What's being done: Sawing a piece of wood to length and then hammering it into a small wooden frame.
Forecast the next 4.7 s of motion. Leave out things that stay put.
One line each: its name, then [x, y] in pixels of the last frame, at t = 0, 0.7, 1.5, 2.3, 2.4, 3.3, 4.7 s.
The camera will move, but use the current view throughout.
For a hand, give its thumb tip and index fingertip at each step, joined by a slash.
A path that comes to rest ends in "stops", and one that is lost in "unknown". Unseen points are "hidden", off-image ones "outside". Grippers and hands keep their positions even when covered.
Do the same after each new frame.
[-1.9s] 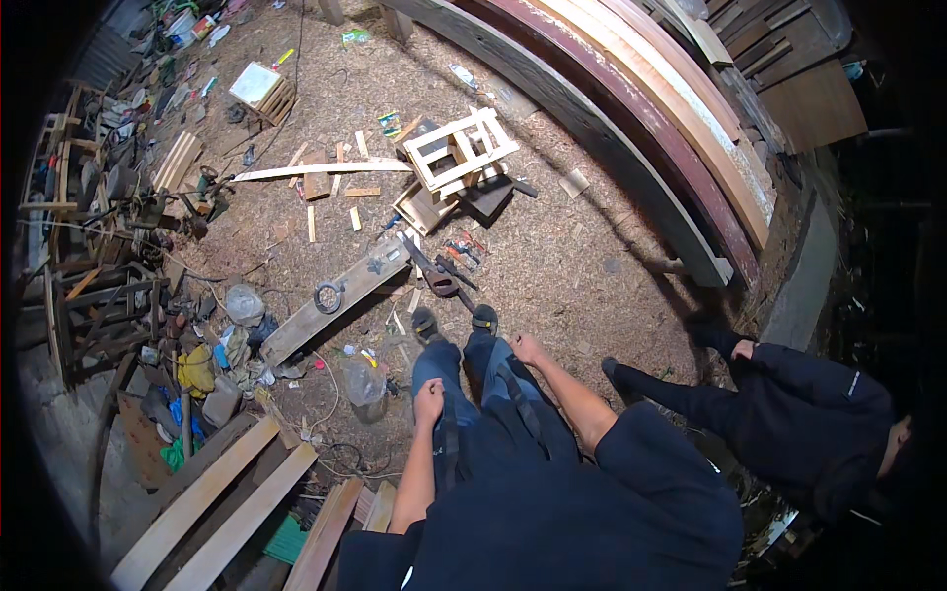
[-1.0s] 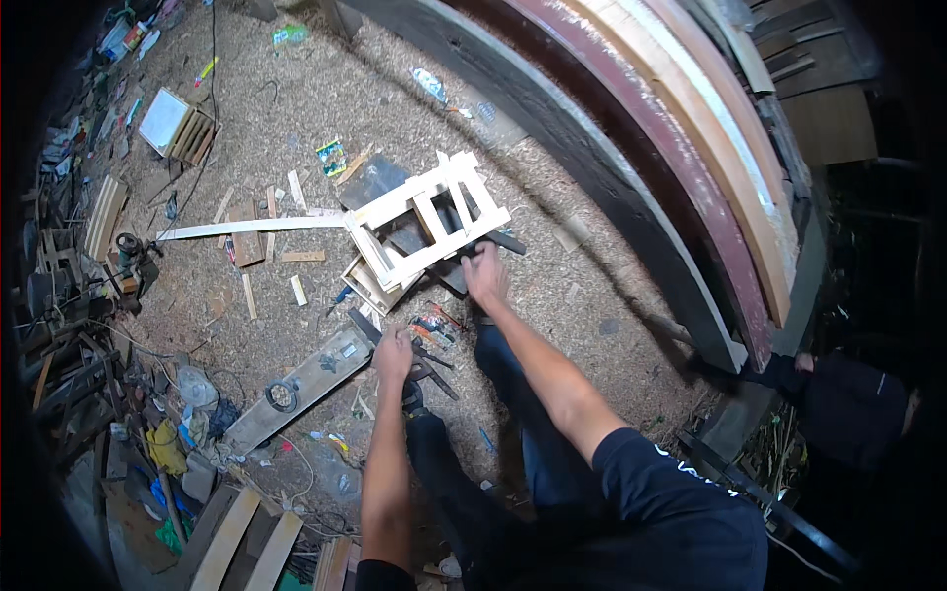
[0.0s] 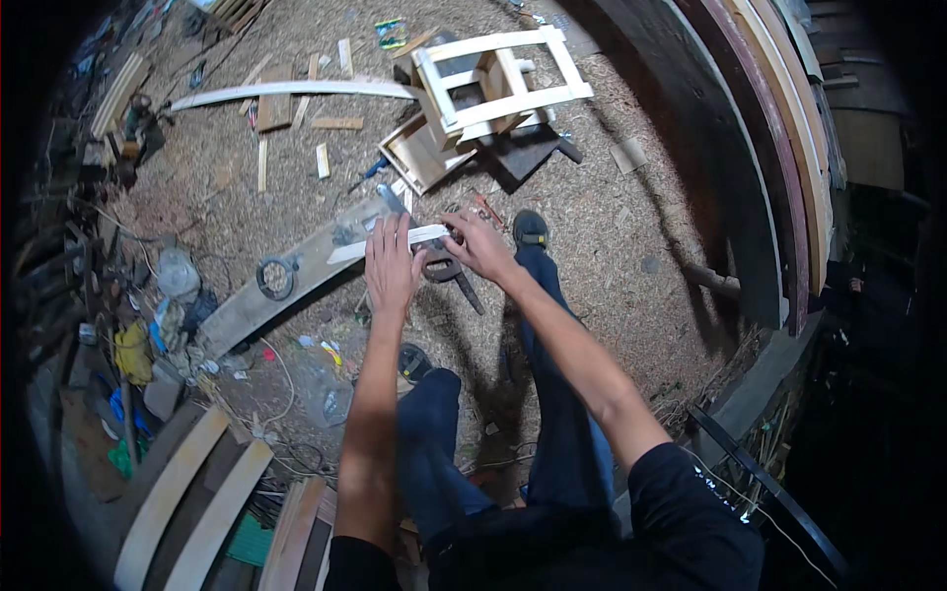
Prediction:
pale wood strip with angled end: [388, 242] [395, 271] [360, 230] stops
hand saw with brown handle: [420, 244] [421, 228] [416, 235] [412, 242] [412, 246] [412, 248] [404, 224]
left hand: [421, 248]/[406, 219] [408, 265]/[400, 253] [384, 222]/[374, 215] [369, 205]/[360, 193] stops
right hand: [446, 238]/[442, 220] [439, 279]/[436, 264] [417, 260]/[424, 259] [415, 270]/[424, 266] [417, 274]/[425, 270] [418, 278]/[425, 278] [410, 249]/[415, 250]

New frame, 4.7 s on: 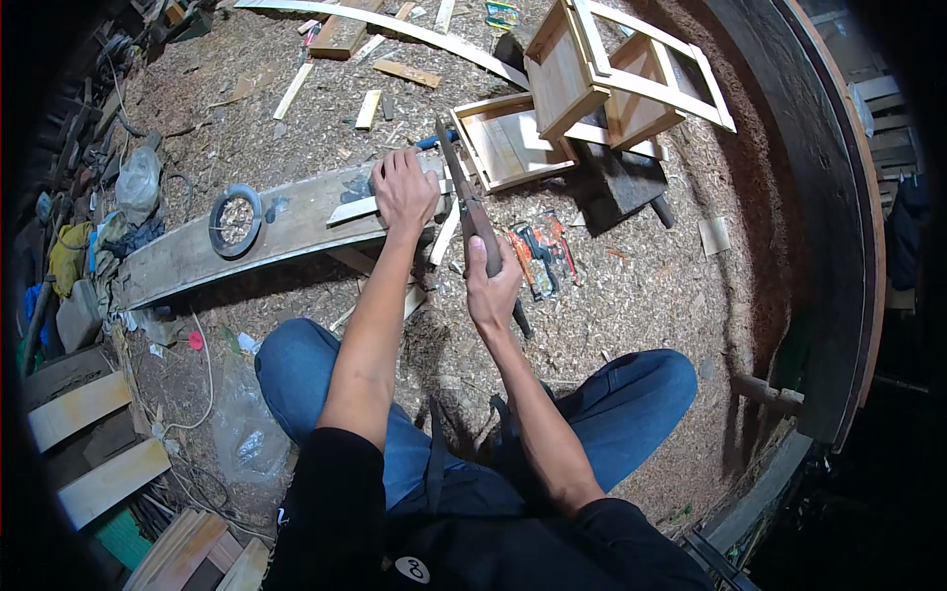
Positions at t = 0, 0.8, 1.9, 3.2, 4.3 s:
hand saw with brown handle: [468, 204] [480, 268] [464, 202] [472, 236] [470, 214]
right hand: [472, 238]/[473, 249] [488, 333]/[485, 325] [469, 245]/[472, 258] [465, 289]/[467, 287] [468, 276]/[470, 273]

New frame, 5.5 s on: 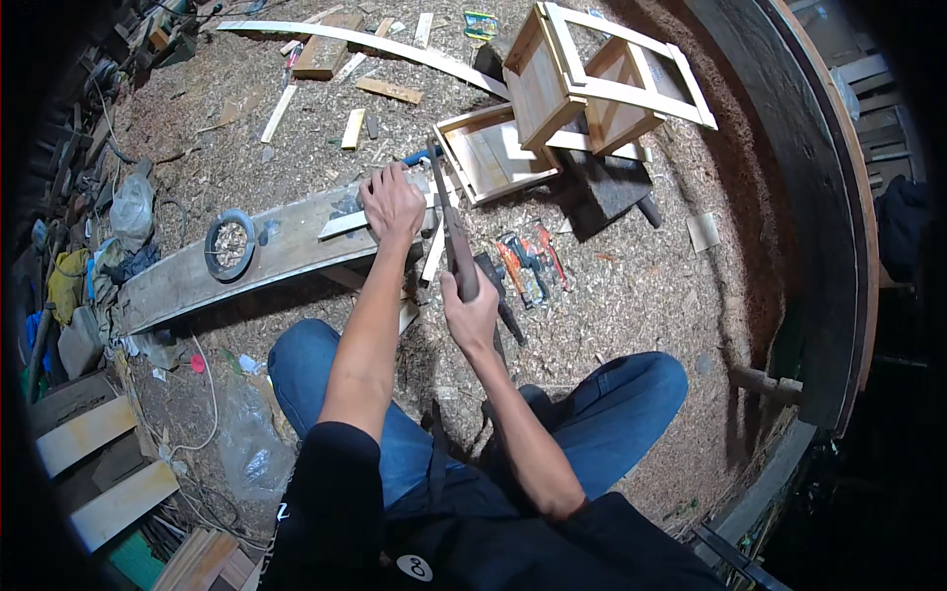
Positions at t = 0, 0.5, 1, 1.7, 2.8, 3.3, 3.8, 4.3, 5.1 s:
pale wood strip with angled end: [379, 216] [379, 213] [380, 211] [382, 211] [380, 209] [427, 268] [443, 283] [412, 264] [433, 281]
hand saw with brown handle: [453, 225] [459, 263] [462, 236] [469, 257] [534, 248] [569, 247] [558, 272] [537, 275] [527, 244]
left hand: [407, 181]/[402, 164] [408, 183]/[400, 166] [410, 179]/[403, 163] [411, 182]/[406, 165] [407, 198]/[407, 183] [434, 245]/[429, 234] [447, 255]/[447, 248] [398, 227]/[403, 221] [431, 253]/[433, 250]
right hand: [452, 276]/[455, 276] [458, 314]/[463, 309] [459, 297]/[463, 300] [466, 306]/[469, 303] [483, 246]/[497, 239] [472, 243]/[498, 223] [480, 245]/[497, 233] [483, 259]/[503, 249] [499, 281]/[508, 268]

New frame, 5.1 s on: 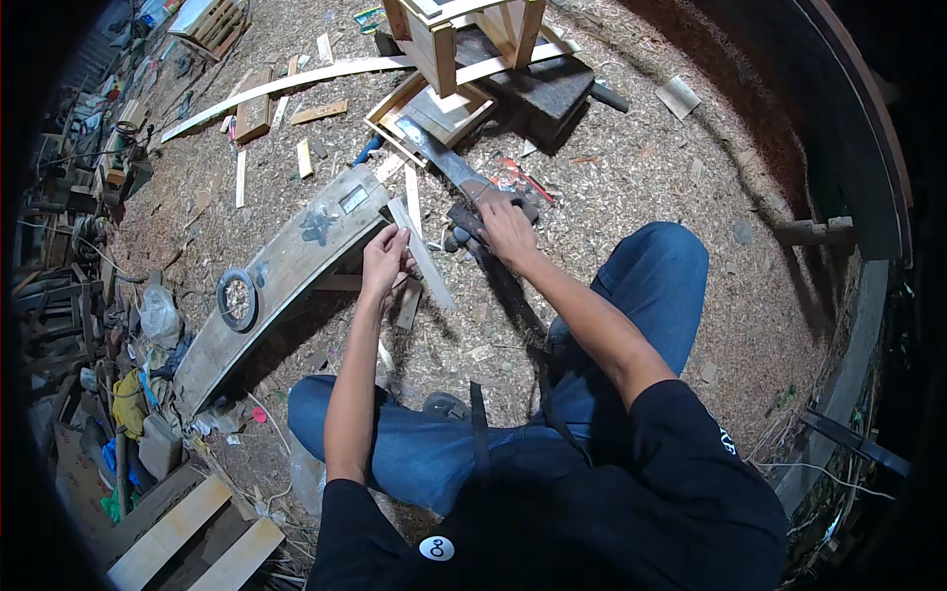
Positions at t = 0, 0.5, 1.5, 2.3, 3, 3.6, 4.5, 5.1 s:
pale wood strip with angled end: [420, 254] [404, 266] [368, 248] [388, 252] [406, 235] [417, 250] [419, 255] [432, 232]
dark flat metal blade tool: [468, 222] [472, 223] [395, 227] [355, 241] [410, 190] [424, 190] [425, 200] [424, 232]
left hand: [405, 229]/[410, 226] [390, 230]/[406, 223] [319, 218]/[354, 216] [362, 224]/[366, 209] [395, 228]/[407, 232] [406, 234]/[422, 229] [400, 231]/[398, 225] [396, 227]/[399, 224]
right hand: [489, 229]/[492, 214] [494, 229]/[497, 222] [413, 233]/[435, 208] [403, 251]/[395, 212] [401, 215]/[410, 210] [407, 211]/[422, 215] [417, 223]/[429, 228] [421, 251]/[434, 222]

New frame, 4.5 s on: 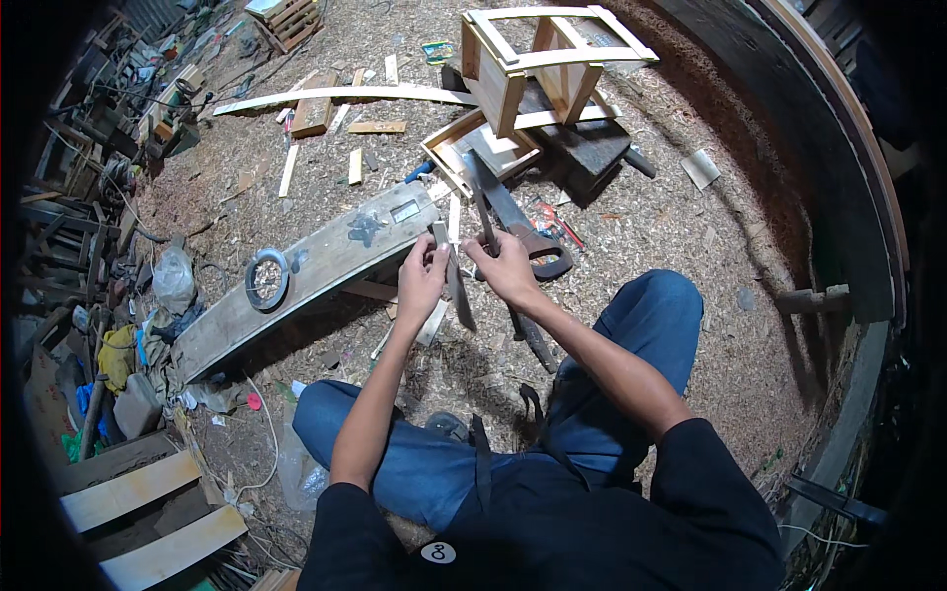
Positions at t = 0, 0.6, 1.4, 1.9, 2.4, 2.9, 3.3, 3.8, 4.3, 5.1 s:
dark flat metal blade tool: [484, 219] [466, 252] [468, 239] [456, 214] [469, 265] [469, 250] stops
short pale wood slat: [337, 120] [337, 120] [337, 120] [337, 120] [337, 120] [337, 120] [337, 120] [332, 136] [368, 140] [326, 169]
left hand: [446, 246]/[443, 242] [440, 244]/[441, 243] [433, 227]/[433, 228] [405, 211]/[402, 207] [390, 190]/[385, 190] [390, 204]/[384, 202] [398, 213]/[390, 212] [399, 212]/[391, 213] [383, 189]/[378, 191] [295, 198]/[286, 194]
right hand: [465, 241]/[472, 249] [459, 270]/[473, 247] [478, 261]/[484, 239] [460, 233]/[474, 224] [468, 224]/[472, 222] [414, 158]/[416, 159] [385, 101]/[388, 101] [352, 140]/[352, 134] [387, 167]/[391, 174] [338, 192]/[348, 195]

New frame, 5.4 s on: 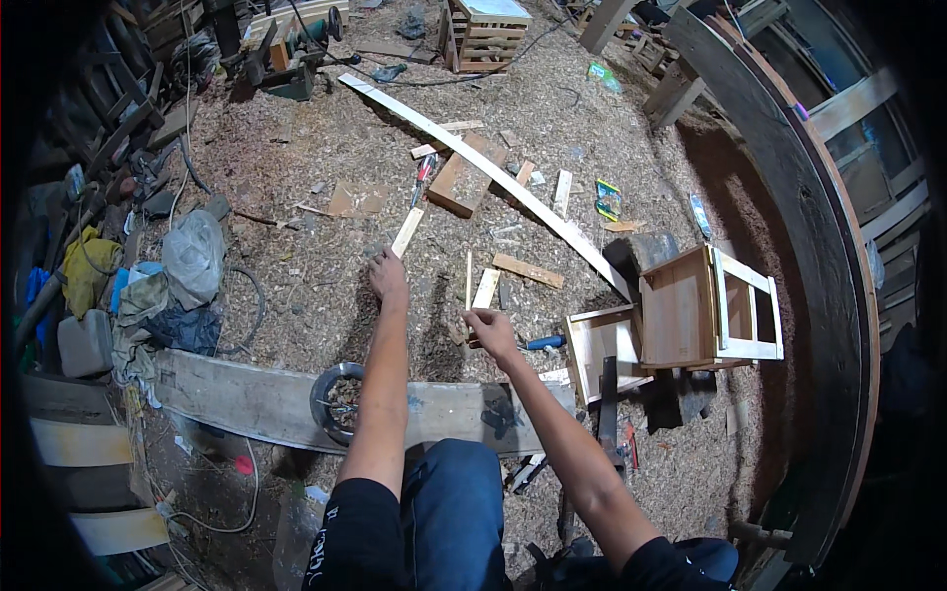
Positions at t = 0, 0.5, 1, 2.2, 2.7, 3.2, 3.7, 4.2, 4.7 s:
short pale wood slat: [469, 284] [530, 283] [677, 335] [765, 323] [753, 322] [768, 323] [771, 322] [773, 321] [764, 320]
longer pale wood slat: [405, 235] [462, 244] [638, 313] [614, 354] [701, 319] [730, 266] stops
left hand: [392, 261]/[391, 253] [459, 287]/[445, 273] [622, 374]/[616, 355] [588, 398]/[587, 378] [690, 380]/[680, 356] [729, 309]/[721, 293] stops
right hand: [466, 314]/[466, 320] [521, 318]/[522, 317] [639, 369]/[636, 347] [750, 334]/[753, 329] [740, 333]/[737, 321] [735, 362]/[740, 337] [741, 355]/[744, 336] [751, 339]/[750, 327] [740, 336]/[742, 325]

